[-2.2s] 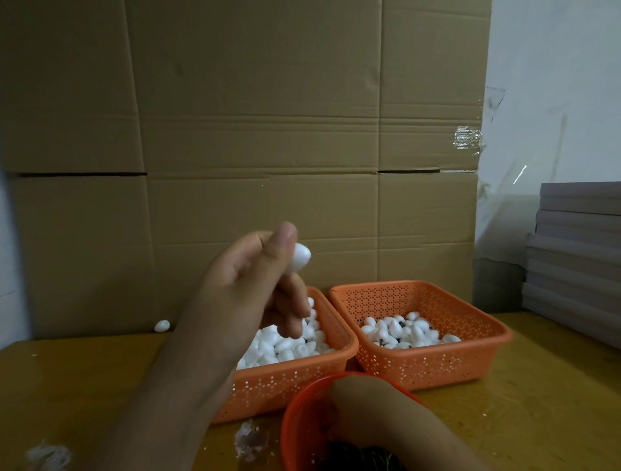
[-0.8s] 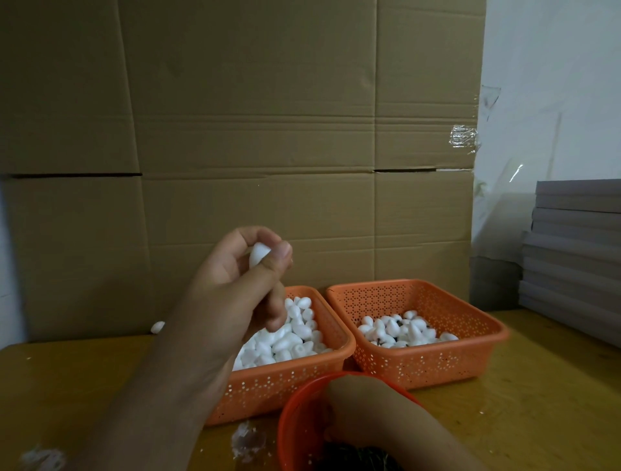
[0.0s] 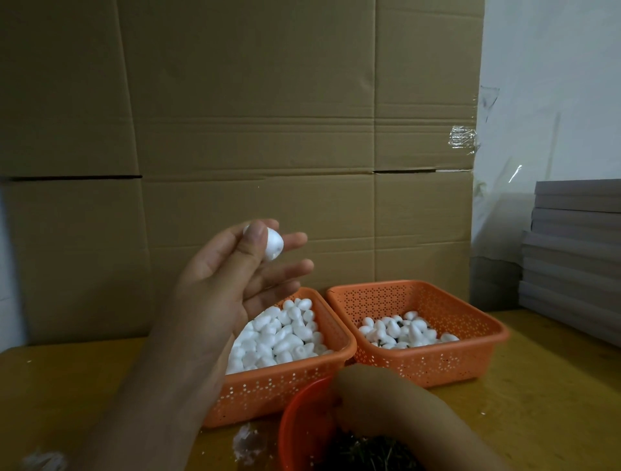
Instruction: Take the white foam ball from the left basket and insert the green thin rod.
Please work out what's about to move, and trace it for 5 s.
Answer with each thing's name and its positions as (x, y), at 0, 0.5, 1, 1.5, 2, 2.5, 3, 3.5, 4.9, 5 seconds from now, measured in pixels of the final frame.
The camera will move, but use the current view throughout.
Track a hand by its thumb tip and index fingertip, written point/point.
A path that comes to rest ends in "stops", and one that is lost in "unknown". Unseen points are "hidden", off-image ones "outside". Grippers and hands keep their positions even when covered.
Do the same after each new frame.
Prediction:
white foam ball: (269, 243) (275, 256) (303, 258) (302, 259) (310, 263) (305, 258) (305, 264) (305, 265) (338, 212) (344, 211)
green thin rod: hidden (336, 279) (327, 265) (325, 253) (327, 261) (326, 258) (325, 264) (323, 268) (348, 239) (350, 240)
left hand: (260, 225)/(283, 225) (262, 239)/(280, 236) (289, 253)/(302, 244) (289, 253)/(300, 242) (305, 256)/(309, 239) (295, 251)/(303, 237) (299, 254)/(307, 243) (298, 253)/(307, 249) (306, 255)/(328, 252) (307, 257)/(328, 254)
right hand: (328, 404)/(324, 402) (326, 285)/(312, 299) (343, 266)/(338, 266) (350, 256)/(337, 248) (331, 263)/(324, 265) (326, 268)/(323, 259) (326, 272)/(324, 269) (317, 269)/(320, 281) (349, 241)/(337, 248) (349, 240)/(344, 253)

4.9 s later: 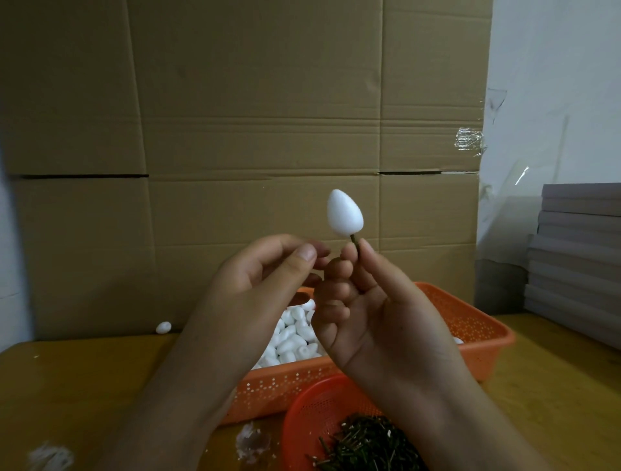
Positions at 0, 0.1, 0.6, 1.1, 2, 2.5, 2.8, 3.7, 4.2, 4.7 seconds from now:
white foam ball: (344, 213) (351, 212) (334, 239) (313, 237) (335, 246) (315, 260) (310, 255) (353, 243) (343, 253) (339, 262)
green thin rod: (354, 240) (356, 241) (324, 247) (293, 252) (339, 232) (335, 253) (333, 266) (344, 271) (328, 271) hidden
left hand: (313, 255)/(334, 253) (313, 257)/(334, 254) (330, 269)/(355, 257) (315, 259)/(293, 261) (337, 252)/(330, 245) (332, 266)/(334, 247) (325, 252)/(332, 234) (329, 264)/(332, 268) (333, 273)/(338, 283) (324, 279)/(334, 289)
right hand: (355, 241)/(344, 248) (355, 241)/(350, 253) (311, 261)/(322, 288) (337, 258)/(322, 266) (328, 262)/(306, 245) (307, 289)/(270, 274) (337, 270)/(322, 265) (350, 265)/(340, 235) (346, 259)/(337, 250) (339, 262)/(332, 258)

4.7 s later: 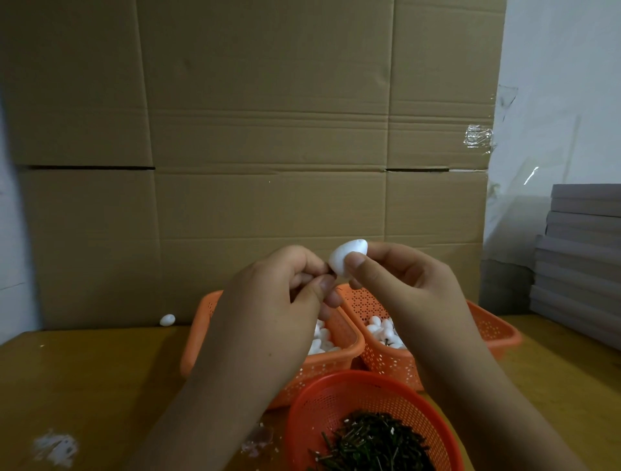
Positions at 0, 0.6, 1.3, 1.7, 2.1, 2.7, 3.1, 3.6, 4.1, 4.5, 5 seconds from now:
white foam ball: (348, 256) (347, 260) (395, 298) (427, 323) (427, 323) (427, 323) (427, 323) hidden hidden hidden hidden
white foam ball: hidden hidden hidden hidden hidden (302, 295) (310, 268) (323, 258) (335, 245) (336, 248) (323, 282)
left hand: (332, 274)/(343, 284) (331, 278)/(339, 291) (288, 264)/(296, 260) (267, 239)/(279, 247) (264, 233)/(280, 241) (271, 245)/(284, 250) (319, 264)/(323, 246) (344, 267)/(345, 228) (320, 247)/(328, 230) (353, 267)/(362, 227) (330, 237)/(325, 252)
right hand: (348, 256)/(342, 252) (347, 263)/(341, 255) (383, 322)/(370, 308) (317, 333)/(315, 344) (305, 352)/(306, 342) (296, 277)/(297, 301) (316, 278)/(296, 256) (336, 257)/(305, 250) (342, 253)/(325, 247) (338, 254)/(309, 247) (322, 279)/(298, 286)

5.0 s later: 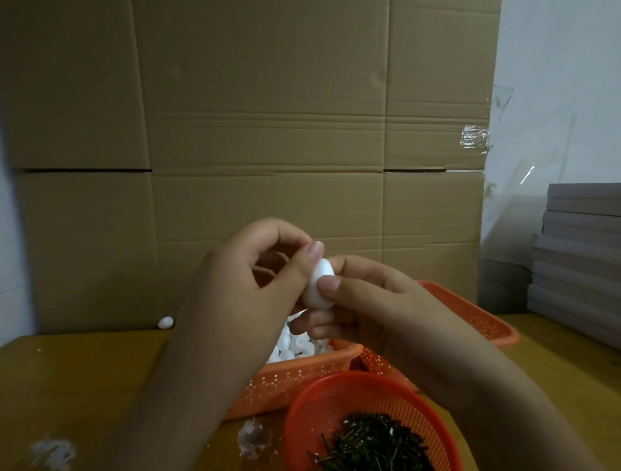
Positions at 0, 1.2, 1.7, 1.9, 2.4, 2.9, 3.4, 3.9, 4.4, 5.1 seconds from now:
white foam ball: (320, 284) (334, 253) (321, 279) (337, 295) (323, 264) (342, 246) (343, 247) (333, 251) (335, 254) (333, 263)
left hand: (327, 239)/(322, 254) (321, 247)/(331, 221) (361, 283)/(368, 232) (376, 303)/(376, 231) (332, 247)/(343, 247) (346, 271)/(346, 234) (332, 251)/(344, 238) (349, 264)/(332, 227) (350, 269)/(356, 230) (365, 290)/(365, 244)
right hand: (319, 281)/(296, 288) (336, 259)/(309, 247) (322, 262)/(300, 289) (331, 261)/(304, 279) (325, 250)/(283, 249) (350, 241)/(319, 234) (352, 239)/(316, 241) (341, 242)/(307, 257) (340, 251)/(305, 249) (343, 246)/(309, 260)

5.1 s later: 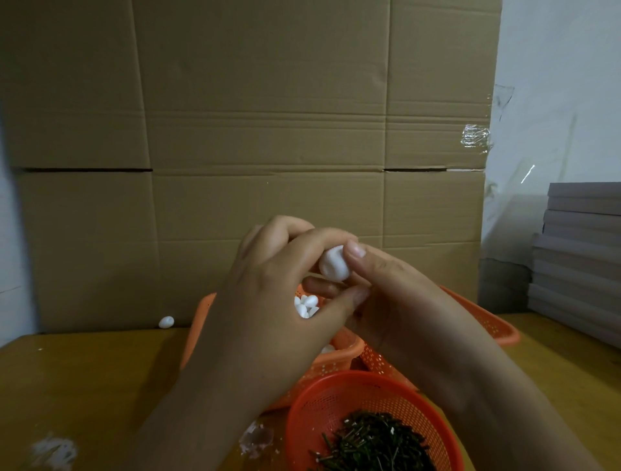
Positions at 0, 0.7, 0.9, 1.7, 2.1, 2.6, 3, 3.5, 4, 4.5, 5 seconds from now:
white foam ball: (335, 263) (340, 253) (340, 244) (331, 248) (300, 230) (299, 234) (298, 238) (302, 240) (298, 237) (317, 246) (331, 251)
green thin rod: hidden hidden hidden hidden hidden hidden hidden (333, 373) (329, 308) (354, 246) (351, 251)
left hand: (366, 289)/(366, 244) (357, 273)/(363, 232) (345, 256)/(343, 222) (345, 247)/(347, 226) (310, 230)/(323, 194) (291, 218)/(316, 237) (289, 224)/(316, 236) (294, 226)/(318, 241) (290, 226)/(317, 237) (309, 241)/(333, 236) (330, 248)/(345, 238)
right hand: (344, 245)/(310, 259) (344, 253)/(315, 246) (351, 248)/(315, 243) (349, 246)/(312, 256) (328, 319)/(312, 333) (343, 436)/(337, 410) (334, 393)/(327, 395) (334, 378)/(321, 373) (331, 301)/(327, 320) (380, 248)/(363, 231) (365, 252)/(358, 234)

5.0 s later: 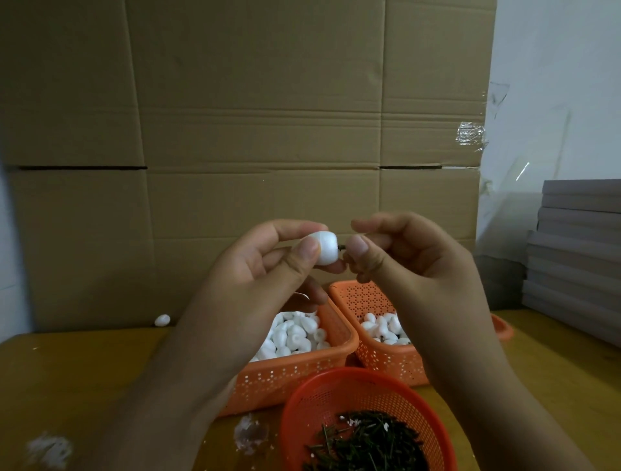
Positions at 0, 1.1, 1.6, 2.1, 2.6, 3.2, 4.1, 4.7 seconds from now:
white foam ball: (322, 248) (323, 245) (341, 243) (320, 237) (339, 237) (331, 250) (329, 235) (344, 254)
green thin rod: (343, 248) (343, 245) (369, 244) (351, 238) (366, 239) (361, 245) hidden hidden
left hand: (321, 244)/(337, 234) (318, 234)/(336, 235) (341, 259)/(338, 221) (332, 252)/(331, 228) (337, 262)/(330, 217) (342, 258)/(338, 236) (337, 251)/(335, 219) (347, 272)/(356, 229)
right hand: (356, 248)/(350, 230) (343, 252)/(339, 248) (380, 227)/(363, 267) (357, 237)/(348, 242) (378, 235)/(362, 260) (367, 228)/(356, 261) (353, 243)/(331, 272) (347, 241)/(317, 246)

